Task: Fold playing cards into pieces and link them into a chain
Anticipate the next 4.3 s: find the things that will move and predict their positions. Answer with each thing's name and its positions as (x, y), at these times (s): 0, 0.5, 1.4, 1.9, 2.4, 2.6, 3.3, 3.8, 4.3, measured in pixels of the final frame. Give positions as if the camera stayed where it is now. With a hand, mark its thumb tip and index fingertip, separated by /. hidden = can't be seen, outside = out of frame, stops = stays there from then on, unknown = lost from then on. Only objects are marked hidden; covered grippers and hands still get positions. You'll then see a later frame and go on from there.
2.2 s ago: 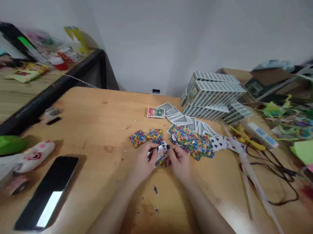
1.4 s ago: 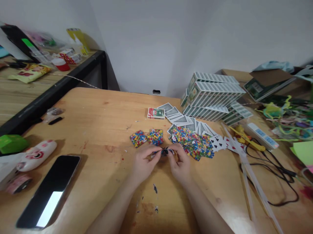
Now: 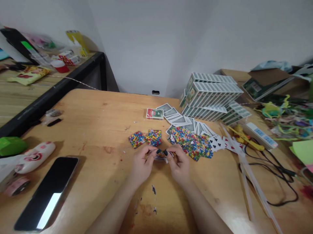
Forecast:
folded face card with multicolored back: (161, 155) (158, 163) (153, 156) (157, 148) (159, 144) (160, 145) (161, 151) stops
folded spades number card with multicolored back: (161, 158) (159, 165) (153, 155) (159, 151) (159, 148) (160, 149) hidden hidden hidden
left hand: (156, 152)/(158, 152) (155, 152)/(156, 153) (147, 146)/(147, 148) (154, 149)/(156, 147) (153, 148)/(152, 140) (153, 148)/(153, 141) (156, 154)/(161, 151) (158, 156)/(163, 152) (155, 158)/(162, 151)
right hand: (168, 153)/(166, 154) (162, 156)/(158, 156) (163, 156)/(156, 152) (166, 148)/(165, 151) (164, 150)/(166, 143) (163, 151)/(163, 147) (168, 155)/(162, 150) (169, 152)/(167, 151) (169, 152)/(167, 152)

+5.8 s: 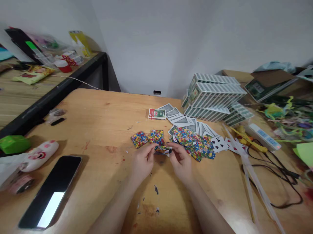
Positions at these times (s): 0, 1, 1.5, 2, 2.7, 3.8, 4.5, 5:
folded face card with multicolored back: (163, 150) (165, 149) (164, 150) (165, 149) (165, 157) (164, 158) (165, 148) (160, 151)
folded spades number card with multicolored back: (163, 150) (165, 148) (164, 149) (164, 149) (163, 161) (164, 161) (164, 151) (160, 156)
left hand: (153, 150)/(158, 145) (158, 151)/(161, 143) (159, 150)/(159, 146) (159, 149)/(162, 151) (162, 167)/(165, 151) (165, 178)/(165, 156) (163, 159)/(159, 142) (155, 148)/(154, 143)
right hand: (169, 153)/(167, 146) (173, 148)/(176, 150) (171, 149)/(175, 149) (171, 148)/(172, 147) (168, 154)/(170, 155) (166, 156)/(167, 155) (171, 148)/(170, 145) (166, 151)/(166, 153)

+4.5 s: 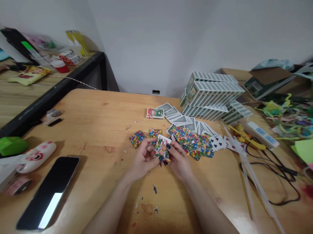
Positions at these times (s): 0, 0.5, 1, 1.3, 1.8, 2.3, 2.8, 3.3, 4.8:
folded face card with multicolored back: (163, 147) (158, 150) (161, 153) (161, 153) (160, 157) (160, 158) (157, 163) (155, 160) (161, 161)
folded spades number card with multicolored back: (162, 150) (158, 155) (160, 158) (160, 157) (160, 160) (159, 160) (157, 164) (155, 160) (161, 162)
left hand: (161, 159)/(157, 142) (153, 148)/(152, 143) (155, 148)/(155, 146) (155, 147)/(157, 144) (155, 150)/(156, 148) (153, 150)/(156, 149) (152, 155)/(156, 156) (150, 145)/(154, 143) (160, 150)/(164, 152)
right hand: (169, 147)/(168, 144) (164, 150)/(164, 153) (167, 152)/(163, 151) (167, 152)/(163, 147) (168, 154)/(163, 150) (166, 154)/(162, 152) (163, 149)/(158, 157) (160, 153)/(154, 163) (162, 152)/(159, 160)

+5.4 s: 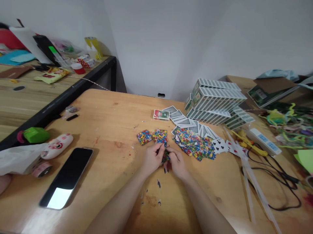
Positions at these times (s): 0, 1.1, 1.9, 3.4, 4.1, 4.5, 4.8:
folded face card with multicolored back: (165, 156) (164, 151) (166, 147) (164, 148) stops
folded spades number card with multicolored back: (165, 157) (164, 151) hidden (164, 148) hidden hidden hidden
left hand: (165, 146)/(169, 146) (161, 140)/(165, 142) (164, 151)/(167, 147) (158, 147)/(163, 144) (159, 148)/(162, 147) (162, 148)/(161, 150) (162, 148)/(161, 150)
right hand: (168, 153)/(161, 155) (168, 155)/(160, 151) (170, 148)/(168, 147) (170, 150)/(167, 145) (169, 149)/(165, 146) stops

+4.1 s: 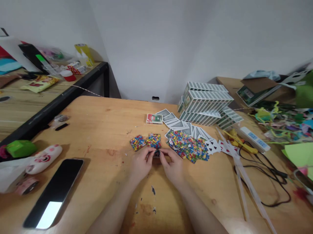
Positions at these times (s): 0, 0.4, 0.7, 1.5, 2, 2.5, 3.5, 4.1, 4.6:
left hand: (153, 153)/(156, 152) (155, 153)/(155, 155) (156, 153)/(155, 155) (153, 151)/(156, 144) (153, 152)/(154, 141) (148, 150)/(153, 141) (157, 157)/(161, 152) stops

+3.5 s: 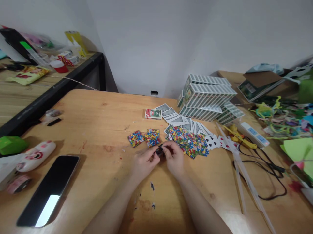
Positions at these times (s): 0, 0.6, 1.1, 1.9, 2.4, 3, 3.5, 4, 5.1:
folded face card with multicolored back: (160, 151) (159, 153) (160, 151) (160, 150) (157, 148) (157, 150) (144, 143) (156, 148) (158, 153)
folded spades number card with multicolored back: hidden hidden hidden (161, 150) (157, 148) (156, 157) (161, 161) (168, 147) (163, 151)
left hand: (155, 154)/(160, 148) (154, 156)/(160, 149) (155, 155)/(160, 147) (156, 154)/(160, 143) (150, 145)/(153, 140) (154, 152)/(158, 143) (141, 143)/(142, 139) (158, 156)/(157, 151) (156, 163)/(157, 159)
right hand: (164, 148)/(163, 148) (165, 148)/(163, 148) (165, 147)/(163, 146) (165, 145)/(165, 142) (163, 146)/(161, 143) (160, 150)/(155, 148) (166, 157)/(155, 151) (174, 144)/(168, 135) (163, 147)/(160, 142)

